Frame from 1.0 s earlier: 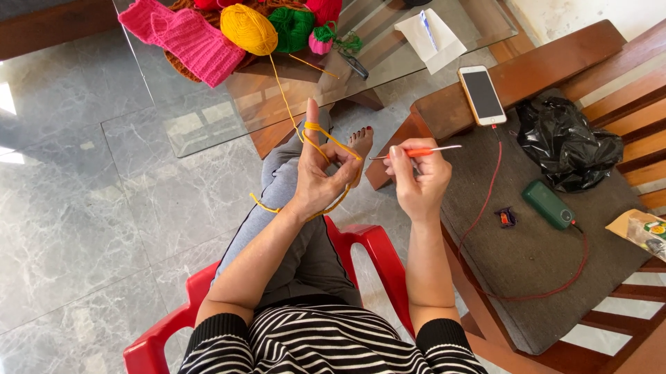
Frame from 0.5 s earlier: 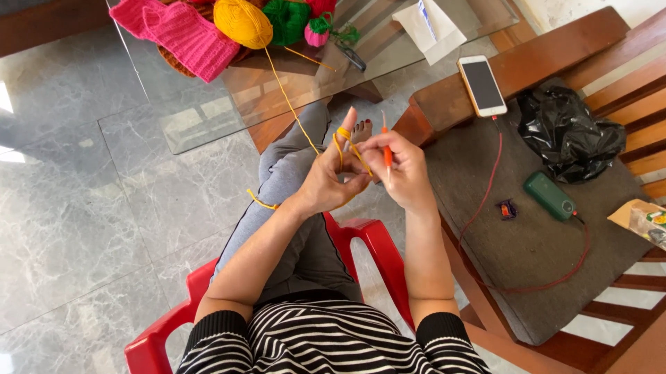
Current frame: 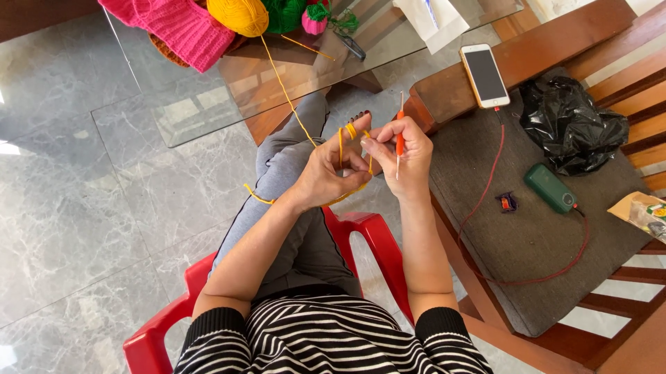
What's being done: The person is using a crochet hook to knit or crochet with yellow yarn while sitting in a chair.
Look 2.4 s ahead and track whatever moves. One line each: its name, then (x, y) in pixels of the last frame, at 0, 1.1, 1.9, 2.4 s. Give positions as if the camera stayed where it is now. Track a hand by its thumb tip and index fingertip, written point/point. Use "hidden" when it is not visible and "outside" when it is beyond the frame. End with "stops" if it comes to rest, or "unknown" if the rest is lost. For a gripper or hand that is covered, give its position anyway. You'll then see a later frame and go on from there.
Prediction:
orange-handled crochet hook: (400, 136) (393, 150) (384, 144) (395, 142)
yellow yarn strand: (351, 131) (320, 126) (305, 110) (312, 113)
left hand: (370, 178)/(365, 116) (348, 140)/(338, 116) (344, 136)/(306, 86) (339, 132)/(314, 92)
right hand: (363, 139)/(383, 140) (396, 136)/(376, 140) (365, 142)/(368, 136) (369, 139)/(366, 135)

